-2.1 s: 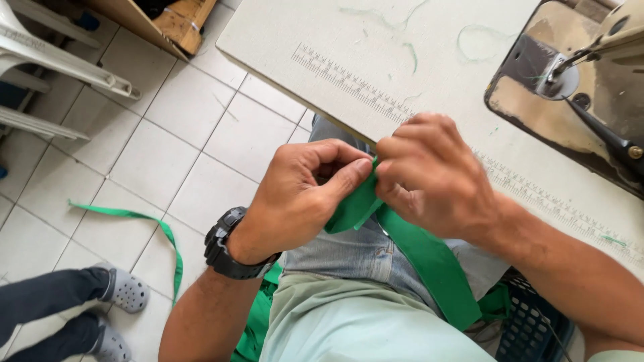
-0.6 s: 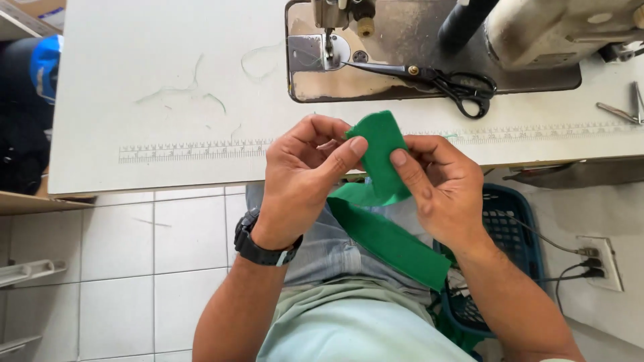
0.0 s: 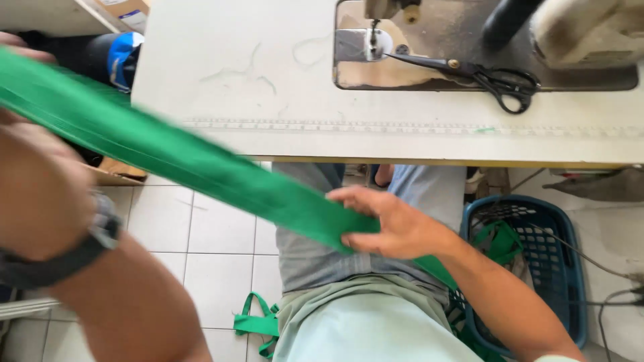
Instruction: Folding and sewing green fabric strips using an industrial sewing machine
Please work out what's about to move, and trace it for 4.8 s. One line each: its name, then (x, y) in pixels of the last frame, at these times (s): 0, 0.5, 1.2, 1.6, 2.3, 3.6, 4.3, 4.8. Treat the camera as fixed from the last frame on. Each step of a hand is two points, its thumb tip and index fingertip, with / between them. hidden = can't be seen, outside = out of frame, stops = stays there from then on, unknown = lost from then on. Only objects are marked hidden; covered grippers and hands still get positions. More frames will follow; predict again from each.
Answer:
long green fabric strip: (236, 181) (386, 229) (348, 205) (255, 157) (341, 173) (387, 146) (367, 128) (358, 130)
black tailor's scissors: (473, 71) (473, 71) (473, 71) (473, 71) (472, 78) (484, 59) stops
left hand: outside/(23, 65) (320, 58)/(310, 56) (267, 86)/(269, 85) outside (337, 54)/(334, 46) (320, 55)/(324, 42) (342, 32)/(344, 44) (353, 34)/(350, 43)
right hand: (344, 240)/(324, 199) (465, 310)/(457, 294) (440, 238)/(420, 246) (418, 228)/(390, 211) (444, 92)/(450, 63) (380, 125)/(368, 108) (355, 79)/(358, 61) (359, 67)/(355, 67)

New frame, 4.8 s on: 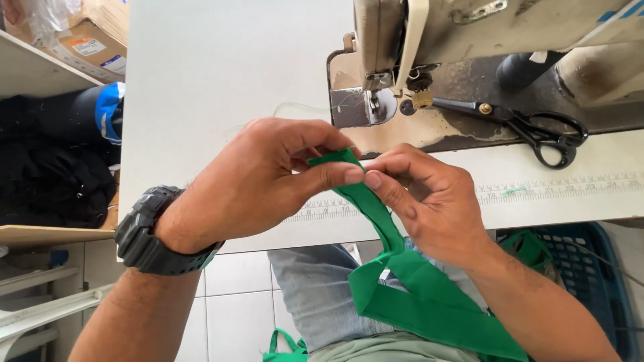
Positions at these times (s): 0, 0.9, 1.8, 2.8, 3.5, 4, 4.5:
long green fabric strip: (382, 271) (377, 268) (377, 271) (374, 250) (361, 234) (361, 241) (362, 233)
left hand: (363, 173)/(358, 167) (357, 145)/(354, 151) (379, 132)/(377, 130) (370, 154)/(373, 126) (368, 137)/(372, 106) stops
right hand: (370, 178)/(364, 173) (369, 170)/(369, 169) (381, 161)/(386, 144) (380, 181)/(384, 149) (377, 159)/(381, 129) stops

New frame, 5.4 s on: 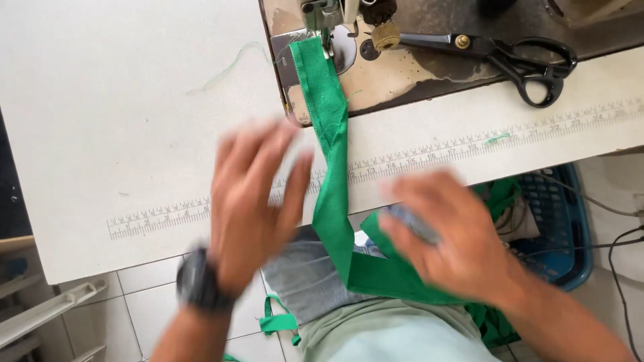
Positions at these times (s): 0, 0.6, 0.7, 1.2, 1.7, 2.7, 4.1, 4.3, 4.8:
long green fabric strip: (334, 221) (356, 224) (363, 218) (364, 208) (361, 192) (360, 191) (346, 176) (343, 170) (340, 158)
left hand: (306, 156)/(300, 130) (390, 296)/(372, 297) (395, 293)/(384, 291) (356, 157)/(340, 149) (358, 158)/(347, 119) (359, 158)/(349, 105) (356, 160)/(332, 90) (352, 151)/(330, 80) (342, 125)/(321, 53)
right hand: (385, 225)/(383, 192) (377, 258)/(390, 219) (373, 255)/(388, 219) (378, 223)/(386, 234) (377, 222)/(394, 237) (356, 147)/(354, 135) (348, 150)/(350, 132) (345, 139)/(347, 120) (339, 113)/(336, 92)

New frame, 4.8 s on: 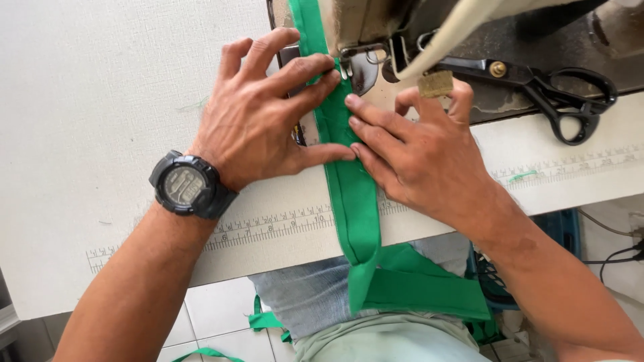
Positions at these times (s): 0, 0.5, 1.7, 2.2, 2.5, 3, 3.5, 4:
long green fabric strip: (352, 196) (363, 224) (362, 226) (357, 204) (354, 196) (352, 191) (348, 184) (343, 161)
left hand: (357, 160)/(336, 77) (361, 201)/(351, 188) (360, 214)/(362, 174) (363, 222)/(352, 173) (363, 223)/(355, 135) (359, 222)/(355, 137) (360, 215)/(353, 131) (349, 183)/(346, 97)
right hand: (352, 143)/(350, 120) (353, 272)/(379, 259) (401, 235)/(405, 214) (368, 185)/(363, 169) (366, 184)/(365, 173) (365, 191)/(365, 175) (362, 180)/(362, 168) (354, 153)/(352, 128)

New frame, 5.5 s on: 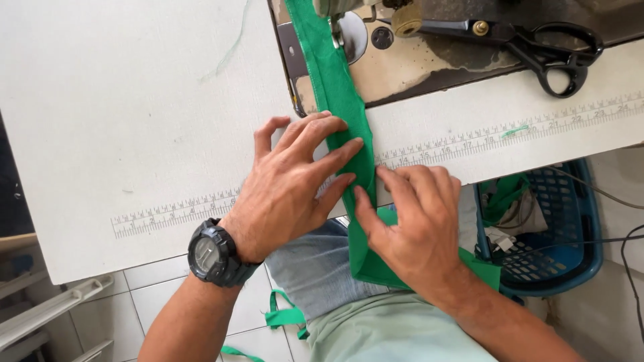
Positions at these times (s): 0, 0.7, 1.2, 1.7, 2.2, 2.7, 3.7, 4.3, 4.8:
long green fabric strip: (357, 161) (357, 155) (356, 158) (357, 156) (355, 153) (344, 148) (336, 106) (353, 170) (341, 211)
left hand: (353, 173)/(359, 146) (353, 175)/(360, 111) (354, 179)/(358, 119) (358, 176)/(357, 119) (360, 176)/(355, 120) (345, 180)/(351, 116) (338, 128)/(342, 64) (358, 271)/(335, 263) (375, 280)/(362, 239)
right hand: (359, 189)/(376, 173) (385, 182)/(378, 162) (382, 184)/(372, 161) (382, 182)/(372, 165) (383, 185)/(369, 164) (371, 187)/(358, 161) (363, 137)/(352, 114) (373, 278)/(395, 217) outside/(360, 359)

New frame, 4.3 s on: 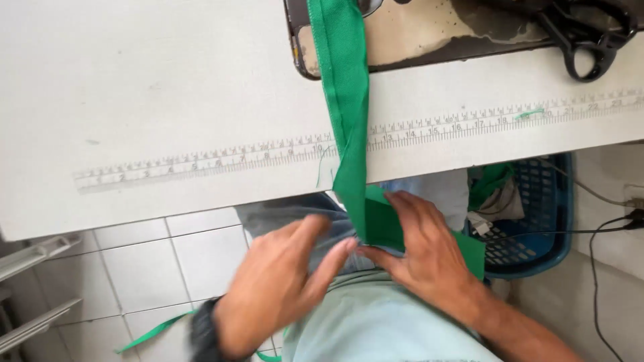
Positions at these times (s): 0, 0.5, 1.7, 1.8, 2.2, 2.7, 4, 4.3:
long green fabric strip: (350, 141) (338, 183) (366, 154) (366, 154) (375, 132) (374, 127) (350, 102) (354, 99)
left hand: (350, 247)/(325, 237) (363, 256)/(353, 214) (373, 285)/(370, 255) (375, 277)/(367, 275) (430, 298)/(417, 271) (379, 144)/(373, 90) (377, 151)/(372, 66) (375, 154)/(369, 61)
right hand: (361, 255)/(389, 194) (380, 348)/(350, 339) (389, 252)/(391, 227) (393, 237)/(398, 212) (404, 225)/(399, 219) (394, 217)/(403, 171) (377, 105)/(369, 82) (378, 103)/(370, 85)

